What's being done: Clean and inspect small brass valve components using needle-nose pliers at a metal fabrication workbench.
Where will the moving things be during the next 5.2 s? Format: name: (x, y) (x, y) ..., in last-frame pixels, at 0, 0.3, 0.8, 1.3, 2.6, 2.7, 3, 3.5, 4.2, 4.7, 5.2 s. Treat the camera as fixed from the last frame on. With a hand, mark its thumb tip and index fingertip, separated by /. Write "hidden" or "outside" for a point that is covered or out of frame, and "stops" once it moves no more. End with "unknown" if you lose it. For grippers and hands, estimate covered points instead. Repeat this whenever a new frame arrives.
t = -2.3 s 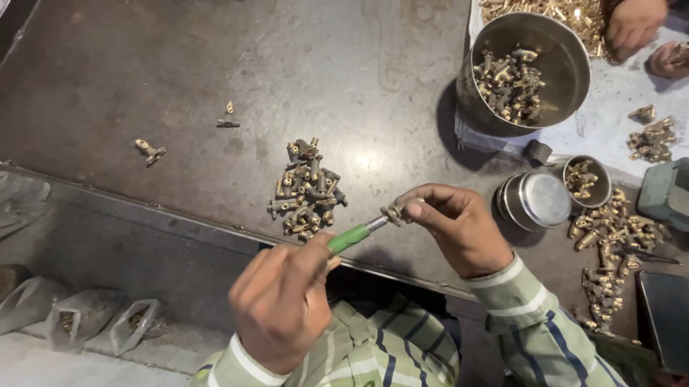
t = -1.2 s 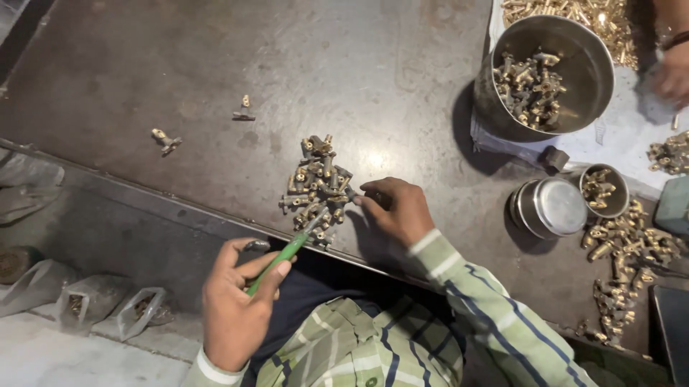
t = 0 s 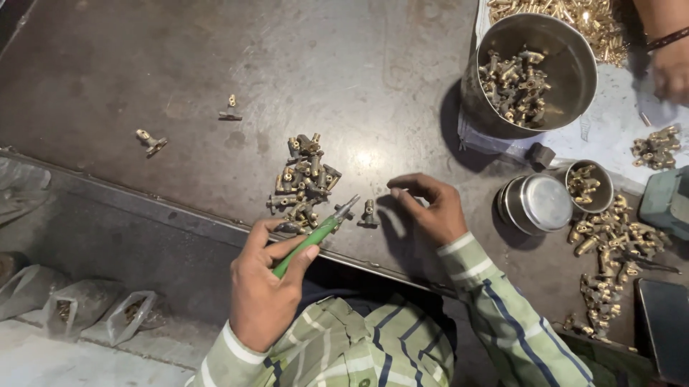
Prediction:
green-handled tool: (313, 239) (301, 246) (337, 244) (331, 257) (355, 267) (363, 269) (439, 288) (440, 304) (431, 295) (420, 268) (339, 232)
brass valve body: (368, 214) (367, 217) (384, 211) (363, 229) hidden hidden hidden hidden hidden hidden (426, 196)
left hand: (312, 245)/(291, 225) (300, 250)/(280, 234) (335, 252)/(316, 232) (332, 263)/(318, 240) (346, 260)/(331, 220) (354, 263)/(335, 220) (346, 264)/(344, 199) (325, 235)/(371, 202) (354, 267)/(366, 208) (371, 269)/(358, 200) (316, 245)/(308, 220)
right hand: (397, 196)/(393, 183) (380, 227)/(367, 207) (394, 210)/(390, 201) (379, 231)/(364, 220) (379, 246)/(356, 235) (387, 240)/(366, 229) (413, 253)/(396, 223) (412, 263)/(392, 236) (407, 259)/(390, 231) (407, 235)/(395, 208) (447, 184)/(428, 174)

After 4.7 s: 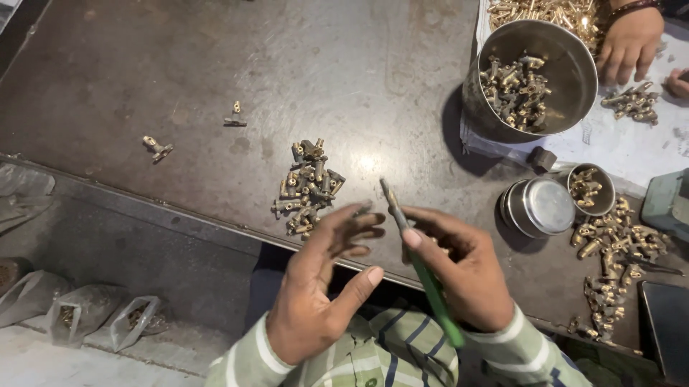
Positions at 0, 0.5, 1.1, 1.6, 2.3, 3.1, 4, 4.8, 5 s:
green-handled tool: (424, 271) (343, 236) (351, 245) (356, 237) (345, 248) (358, 250) (349, 251) (348, 243) (339, 254)
brass valve body: hidden (428, 200) (417, 211) (405, 211) (412, 206) (406, 211) (406, 214) (403, 216) (408, 220)
left hand: (376, 273)/(362, 205) (321, 249)/(311, 224) (328, 255)/(316, 224) (318, 258)/(327, 238) (332, 260)/(319, 228) (347, 262)/(341, 233) (337, 260)/(325, 225) (328, 263)/(324, 248) (334, 261)/(310, 228)
right hand: (410, 239)/(398, 212) (449, 188)/(430, 177) (438, 208)/(413, 188) (422, 202)/(409, 198) (422, 208)/(413, 200) (420, 206)/(407, 203) (417, 218)/(408, 208) (421, 209)/(408, 202) (420, 223)/(410, 208)

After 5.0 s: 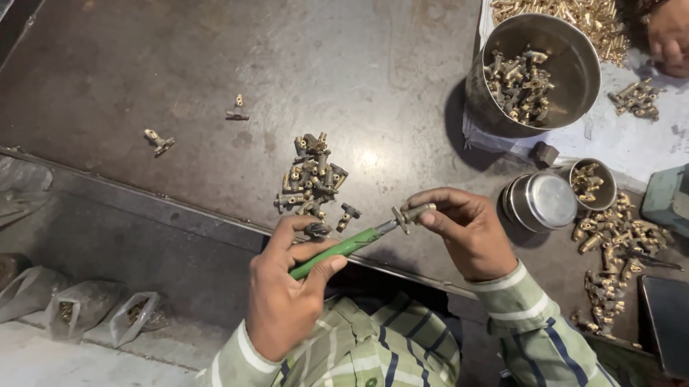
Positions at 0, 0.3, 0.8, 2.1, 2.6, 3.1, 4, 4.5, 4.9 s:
green-handled tool: (344, 248) (340, 246) (340, 220) (340, 241) (321, 265) (315, 270) (448, 289) (449, 297) (450, 290)
brass valve body: (412, 215) (383, 242) hidden hidden hidden hidden hidden hidden hidden
brass valve body: (348, 216) (348, 216) (348, 216) (389, 213) (348, 238) (353, 232) hidden hidden hidden
left hand: (339, 255)/(316, 222) (329, 254)/(327, 213) (332, 228)/(310, 198) (330, 250)/(318, 227) (315, 276)/(301, 243) (312, 280)/(295, 254) (371, 275)/(360, 198) (342, 256)/(382, 205) (358, 259)/(391, 211)
right hand: (425, 218)/(415, 203) (484, 181)/(461, 180) (413, 210)/(405, 204) (397, 221)/(393, 202) (365, 246)/(352, 235) (355, 235)/(347, 219) (421, 249)/(404, 222) (418, 252)/(400, 228) (425, 243)/(402, 223)

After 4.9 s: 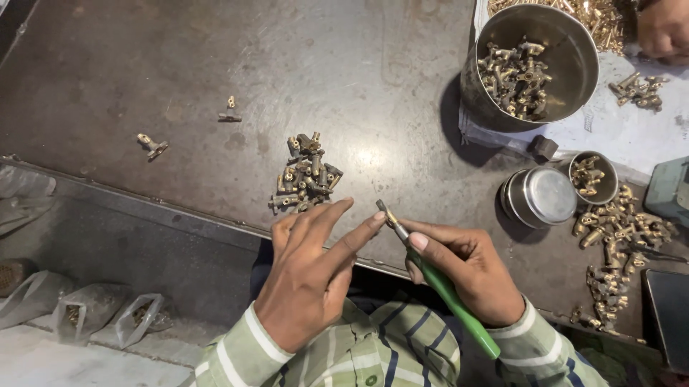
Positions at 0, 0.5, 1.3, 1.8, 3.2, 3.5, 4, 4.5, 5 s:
green-handled tool: (445, 290) (390, 243) (348, 243) (343, 249) (351, 242) (347, 228) (343, 241) (339, 233) (350, 247)
brass valve body: hidden hidden (413, 207) (406, 215) (413, 200) (400, 202) (432, 184) (397, 202) (444, 183)
left hand: (350, 261)/(381, 213) (373, 271)/(347, 206) (328, 247)/(316, 218) (326, 257)/(310, 226) (345, 248)/(328, 217) (326, 248)/(327, 230) (338, 249)/(320, 227) (312, 259)/(317, 244) (339, 256)/(337, 244)
right hand: (419, 243)/(396, 223) (393, 203)/(383, 203) (427, 214)/(405, 181) (426, 209)/(411, 188) (436, 194)/(409, 183) (419, 192)/(403, 198) (453, 181)/(434, 177) (417, 193)/(403, 195) (464, 184)/(448, 172)

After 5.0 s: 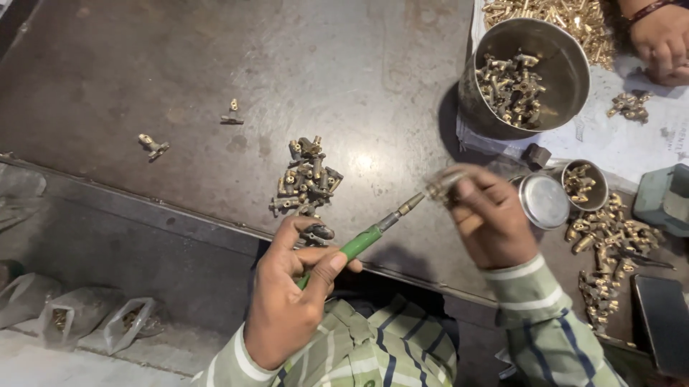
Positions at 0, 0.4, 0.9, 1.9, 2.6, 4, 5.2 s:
green-handled tool: (353, 247) (349, 242) (336, 234) (278, 260) (296, 250) (277, 290) (442, 295)
brass valve body: (445, 186) (408, 210) (456, 168) hidden hidden hidden hidden
brass valve body: hidden hidden hidden (331, 182) (346, 186) (313, 252) hidden
left hand: (342, 256)/(340, 245) (337, 259)/(325, 242) (332, 243)/(307, 216) (276, 267)/(257, 253) (293, 258)/(273, 243) (275, 296)/(261, 281) (336, 261)/(367, 204)
right hand: (464, 187)/(448, 175) (429, 189)/(402, 179) (465, 172)/(456, 164) (331, 187)/(340, 173) (354, 185)/(349, 171) (371, 232)/(367, 232) (414, 250)/(394, 230)

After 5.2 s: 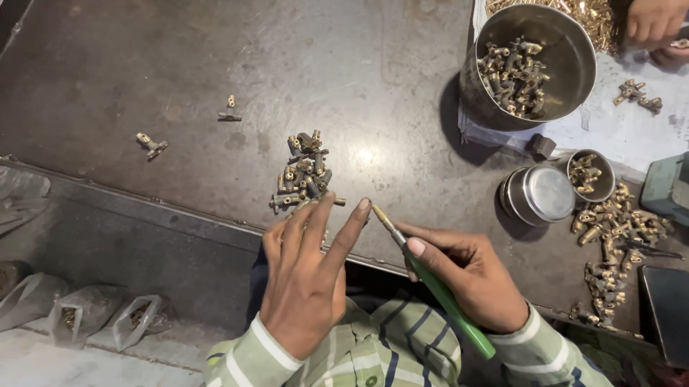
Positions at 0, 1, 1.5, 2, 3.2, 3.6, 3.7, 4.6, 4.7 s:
green-handled tool: (442, 293) (447, 293) (431, 266) (342, 234) (352, 231) (363, 240) (357, 236) (359, 242) (356, 232)
brass valve body: hidden hidden hidden (419, 193) (402, 205) (410, 199) (408, 192) (421, 200) (419, 199)
left hand: (334, 261)/(364, 202) (338, 260)/(380, 204) (348, 242)/(341, 184) (323, 244)/(312, 224) (318, 249)/(324, 233) (347, 251)/(339, 229) (349, 247)/(339, 225) (351, 246)/(339, 218) (345, 246)/(335, 229)
right hand: (414, 248)/(393, 228) (425, 240)/(395, 226) (423, 215)/(393, 204) (436, 184)/(415, 169) (422, 189)/(407, 193) (429, 190)/(413, 184) (426, 186)/(413, 178) (437, 193)/(422, 183) (439, 179)/(419, 174)

